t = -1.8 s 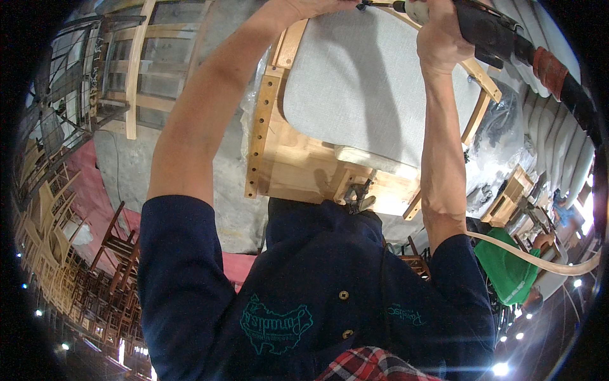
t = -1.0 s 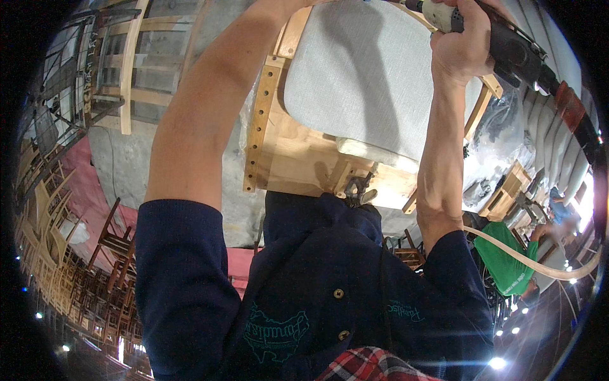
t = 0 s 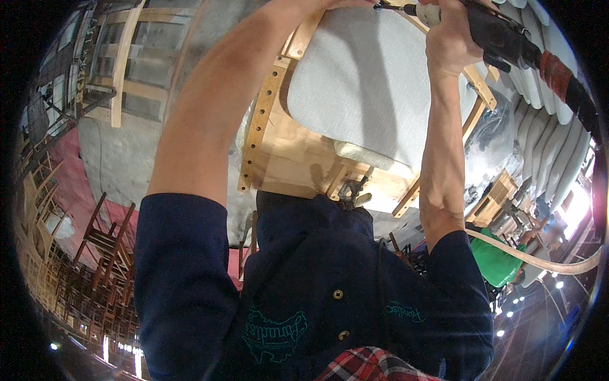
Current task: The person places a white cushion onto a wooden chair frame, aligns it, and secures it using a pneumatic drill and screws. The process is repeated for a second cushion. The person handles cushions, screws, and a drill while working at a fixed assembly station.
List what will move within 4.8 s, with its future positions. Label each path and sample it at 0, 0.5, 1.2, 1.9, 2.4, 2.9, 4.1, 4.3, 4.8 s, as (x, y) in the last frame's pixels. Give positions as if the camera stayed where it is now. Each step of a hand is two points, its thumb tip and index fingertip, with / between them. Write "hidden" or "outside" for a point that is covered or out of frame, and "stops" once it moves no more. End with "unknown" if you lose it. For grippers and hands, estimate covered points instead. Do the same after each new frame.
pneumatic drill: (495, 35) (499, 27) (493, 24) (492, 21) (488, 18) (486, 18) (529, 123) (522, 122) (518, 116)
right hand: outside outside outside outside outside outside (494, 79)/(493, 65) (495, 83)/(496, 74) (496, 78)/(491, 77)

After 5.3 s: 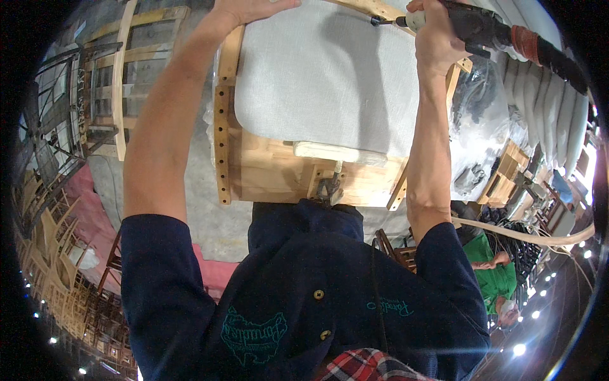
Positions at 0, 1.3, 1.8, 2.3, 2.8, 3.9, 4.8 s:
pneumatic drill: (473, 26) (473, 35) (503, 198) (482, 199) (477, 174) stops
left hand: (298, 1)/outside (298, 5)/outside outside (270, 106)/(251, 80) (263, 93)/(235, 81) (269, 77)/(247, 69) (266, 78)/(236, 76)
right hand: (435, 1)/outside (432, 10)/(438, 0) (486, 152)/(494, 151) (470, 162)/(477, 164) (451, 150)/(454, 151) (319, 184)/(316, 194) (337, 190)/(341, 177)

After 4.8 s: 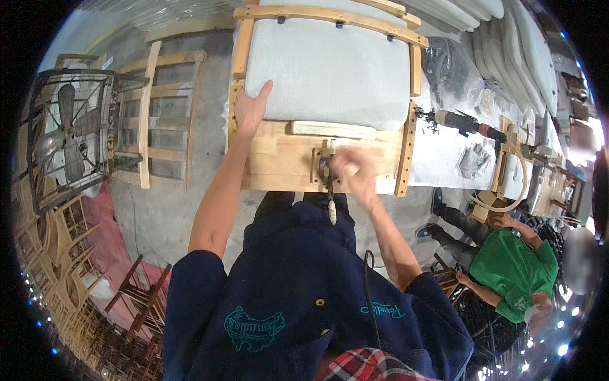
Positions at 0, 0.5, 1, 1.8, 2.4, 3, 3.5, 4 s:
white seat cushion: (329, 67) (329, 66) (329, 101) (327, 104) (332, 92) (335, 94) (333, 94) (336, 89)
left hand: (270, 83)/(248, 89) (273, 76)/(252, 86) (270, 119)/(247, 127) (290, 56)/(261, 50) (292, 59)/(284, 56) (304, 55)/(292, 51) (303, 55)/(291, 51) (308, 64)/(292, 50)
right hand: (336, 163)/(341, 156) (400, 97)/(412, 113) (410, 141)/(412, 149) (392, 69)/(404, 79) (380, 61)/(390, 67) (341, 55)/(354, 57) (346, 52)/(356, 59) (343, 61)/(355, 57)

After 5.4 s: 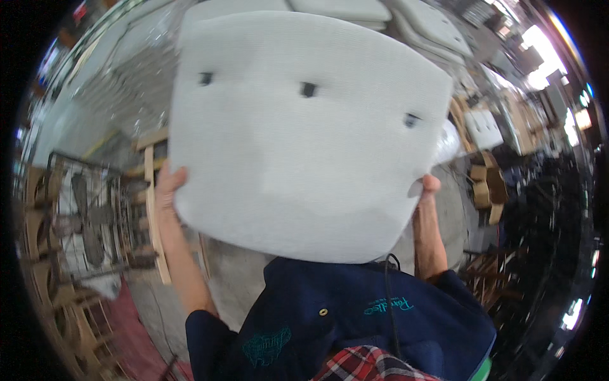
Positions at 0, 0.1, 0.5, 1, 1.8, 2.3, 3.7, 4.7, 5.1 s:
white seat cushion: (300, 138) (285, 140) (300, 62) outside (411, 14) stops
white seat cushion: (218, 24) (218, 24) (218, 24) (218, 24) (218, 24) hidden (233, 25) (271, 74) (290, 107)
left hand: (185, 166)/(184, 151) (161, 146)/(171, 137) (79, 41)/(139, 14) (192, 236)/(197, 239) (284, 296)/(280, 299) (304, 296)/(295, 300) (279, 174)/(267, 163) (199, 145)/(214, 119) (180, 166)/(198, 142)
right hand: (421, 173)/(388, 152) (410, 178)/(384, 152) (482, 92)/(458, 68) outside (440, 46)/(438, 47) (442, 80)/(438, 74) (288, 9)/(290, 20) (341, 62)/(348, 71) (416, 130)/(405, 128)

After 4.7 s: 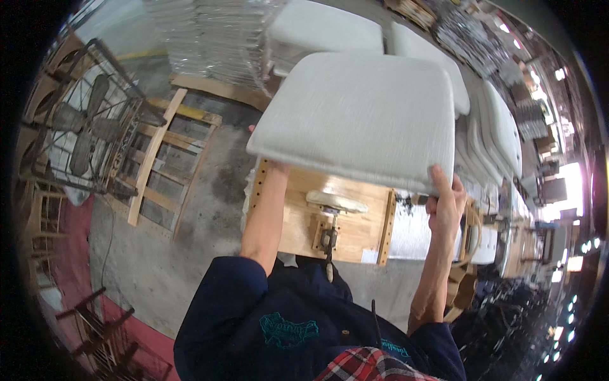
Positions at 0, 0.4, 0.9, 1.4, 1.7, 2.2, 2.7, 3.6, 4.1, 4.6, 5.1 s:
white seat cushion: (357, 114) (361, 166) (382, 140) (340, 186) (335, 187) (336, 171) (334, 174) (331, 173) (328, 175) (326, 180) (326, 180)
left hand: (250, 132)/(277, 116) (227, 154)/(255, 137) (255, 108)/(290, 99) (270, 149)/(296, 151) (263, 179)/(281, 175) (299, 190)/(299, 189) (300, 201)/(282, 193) (332, 194)/(324, 172) (345, 192)/(339, 169) (345, 188)/(338, 166) unknown
right hand: (434, 168)/(430, 172) (445, 255)/(436, 243) (466, 209)/(452, 185) (420, 220)/(406, 205) (408, 226)/(397, 216) (390, 215)/(381, 207) (382, 219)/(395, 223) (356, 190)/(369, 183) (353, 207)/(362, 199) (301, 279)/(313, 266) (307, 270)/(315, 264)

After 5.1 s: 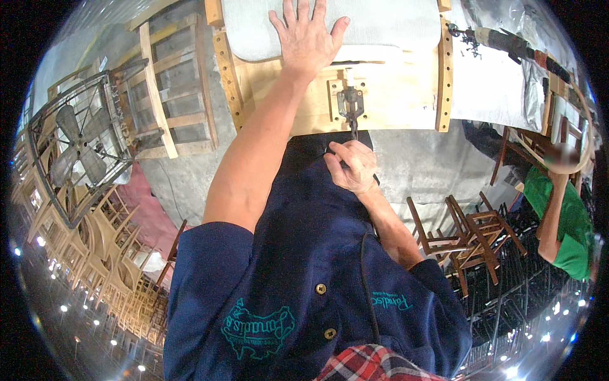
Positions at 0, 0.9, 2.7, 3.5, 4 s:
right hand: (324, 156)/(331, 148) (329, 122)/(351, 89) (478, 12)/(483, 13) outside outside

